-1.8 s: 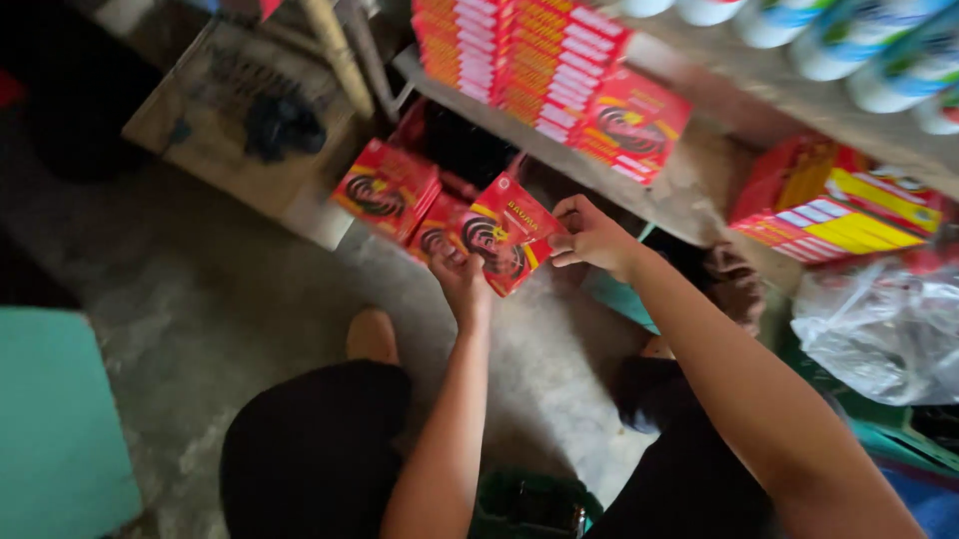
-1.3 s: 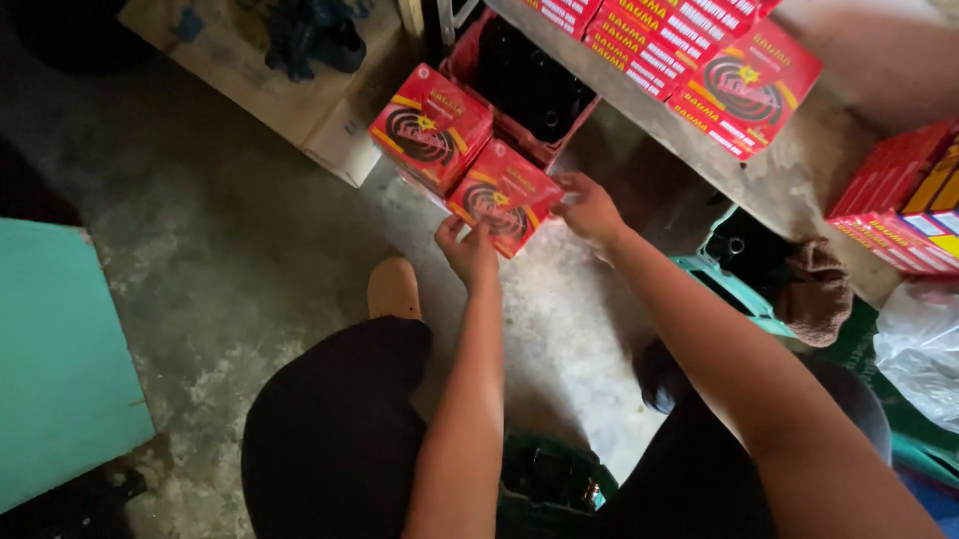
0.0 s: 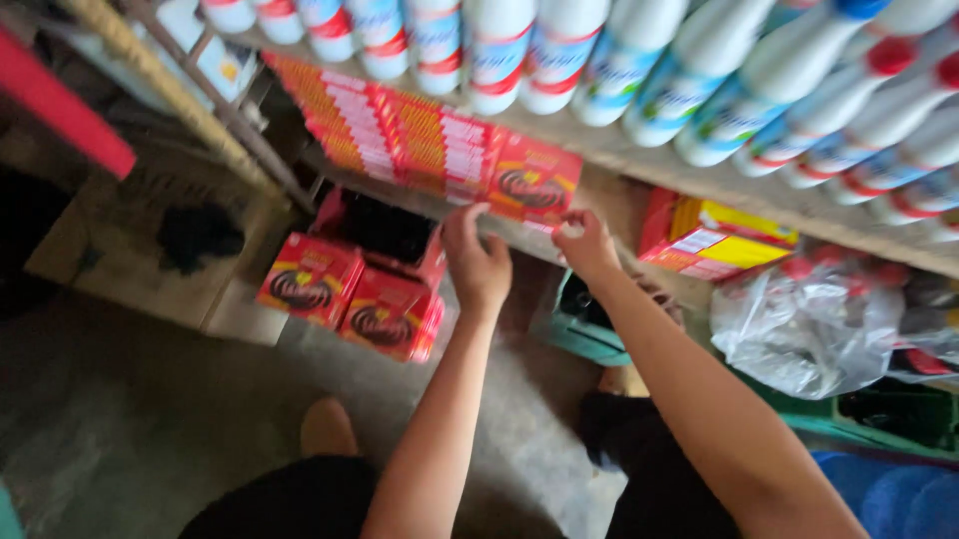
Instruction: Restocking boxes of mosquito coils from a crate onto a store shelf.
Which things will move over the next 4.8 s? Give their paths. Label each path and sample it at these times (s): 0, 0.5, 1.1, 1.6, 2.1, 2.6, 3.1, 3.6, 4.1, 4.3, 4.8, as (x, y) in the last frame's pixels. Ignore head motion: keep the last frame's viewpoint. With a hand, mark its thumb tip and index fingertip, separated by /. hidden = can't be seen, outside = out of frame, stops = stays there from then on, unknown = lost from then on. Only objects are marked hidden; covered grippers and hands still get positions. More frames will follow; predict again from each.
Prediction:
red mosquito coil box: (533, 177) (533, 177) (552, 225) (463, 299) (388, 310) (374, 304) (387, 312) stops
left hand: (493, 240)/(490, 204) (541, 255)/(531, 217) (522, 255)/(510, 249) (427, 309)/(418, 301) (380, 326)/(357, 316) (387, 322)/(351, 323) (388, 315)/(359, 319) (377, 299)/(369, 295) (503, 253)/(496, 223) (515, 248)/(499, 219) (509, 246)/(488, 220)
right hand: (555, 234)/(564, 219) (549, 217)/(582, 205) (560, 235)/(568, 236) (476, 321)/(489, 315) (423, 321)/(454, 300) (420, 317)/(448, 306) (419, 322)/(444, 308) (533, 235)/(544, 225) (553, 221)/(564, 226) (555, 215)/(567, 222) (565, 206)/(571, 219)

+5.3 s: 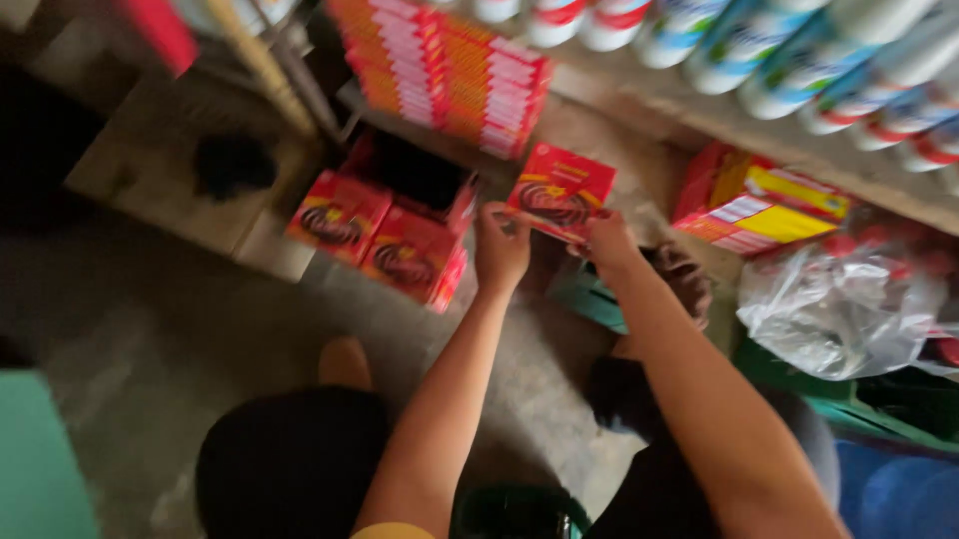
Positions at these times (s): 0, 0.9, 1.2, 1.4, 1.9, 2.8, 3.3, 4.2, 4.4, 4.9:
red mosquito coil box: (560, 190) (419, 255) (410, 252) (396, 252) (350, 231) stops
left hand: (523, 216)/(504, 209) (421, 281)/(388, 270) (421, 275)/(393, 270) (412, 276)/(393, 277) (397, 316)/(426, 330) (391, 296)/(417, 288) (371, 294)/(397, 278) (482, 327)/(482, 325) (467, 237)/(468, 239) (449, 60)/outside
right hand: (578, 219)/(582, 210) (475, 269)/(487, 261) (468, 267)/(484, 261) (478, 261)/(485, 264) (469, 259)/(458, 263) (443, 271)/(439, 262) (413, 267)/(412, 251) (522, 254)/(507, 241) (558, 141)/(564, 119) (483, 50)/(504, 51)

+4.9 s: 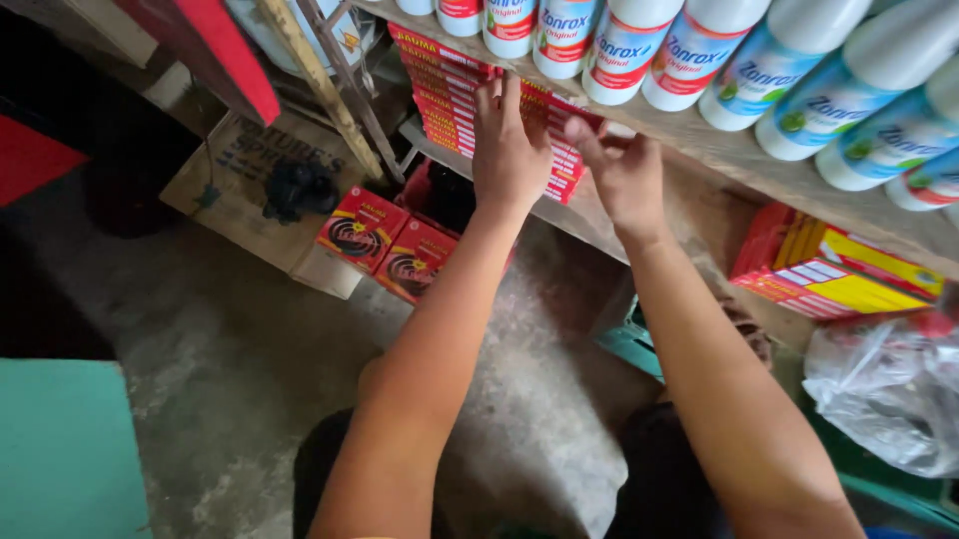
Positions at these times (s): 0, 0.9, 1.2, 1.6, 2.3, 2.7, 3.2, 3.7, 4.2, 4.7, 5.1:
red mosquito coil box: (557, 108) (567, 186) (531, 285) (507, 344) (502, 322) stops
red mosquito coil box: hidden hidden hidden hidden hidden hidden (591, 118) (614, 136) (596, 238) (542, 367) (524, 349)
left hand: (539, 130)/(513, 71) (524, 228)/(497, 224) (483, 306)/(466, 294) (483, 356)/(458, 352) (491, 341)/(468, 341) (497, 349)/(475, 345) (569, 237)/(570, 213) (541, 278)/(545, 262) (528, 230)/(527, 214) (517, 376)/(499, 362) (501, 367)/(485, 361)
right hand: (576, 129)/(593, 129) (607, 241)/(617, 207) (555, 310)/(562, 304) (527, 356)/(535, 355) (512, 343)/(521, 339) (521, 342)/(536, 320) (623, 180)/(647, 165) (673, 157)/(675, 160) (606, 315)/(610, 275) (555, 391)/(572, 382) (537, 372)/(551, 359)

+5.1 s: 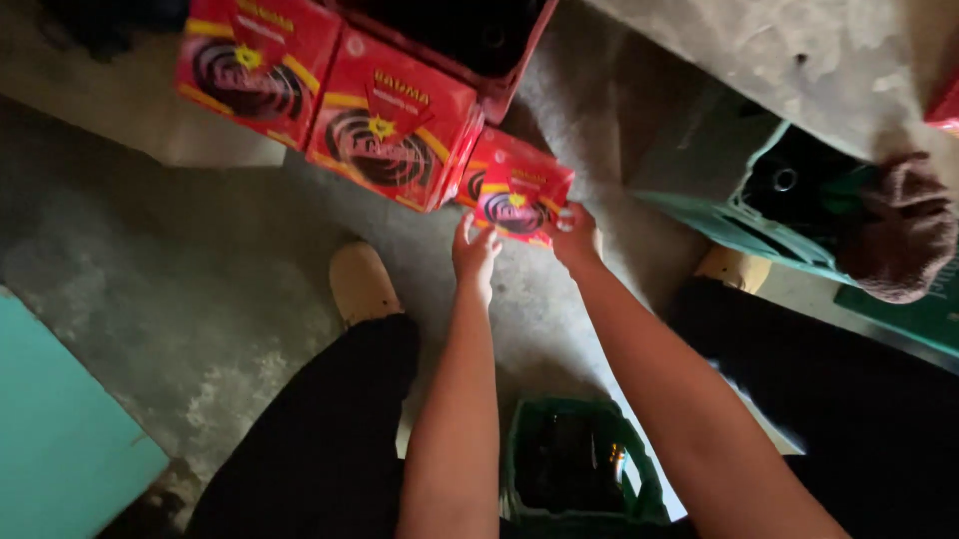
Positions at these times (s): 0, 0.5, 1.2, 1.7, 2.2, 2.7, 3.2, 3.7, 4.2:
red mosquito coil box: (523, 196) (507, 174) (514, 206) (514, 206) (514, 206) (514, 206) (514, 206) hidden hidden
red mosquito coil box: hidden hidden hidden outside outside (551, 164) (522, 214) (515, 199) (519, 184)
left hand: (494, 225)/(469, 215) (490, 201)/(463, 194) (574, 24)/outside outside outside (477, 191)/(485, 184) (484, 235)/(468, 235) (496, 235)/(478, 223) (501, 228)/(483, 205)
right hand: (542, 225)/(560, 206) (519, 205)/(539, 179) (634, 83)/(649, 42) outside outside (615, 215)/(638, 166) (555, 226)/(572, 205) (559, 208)/(569, 194) (544, 218)/(547, 196)

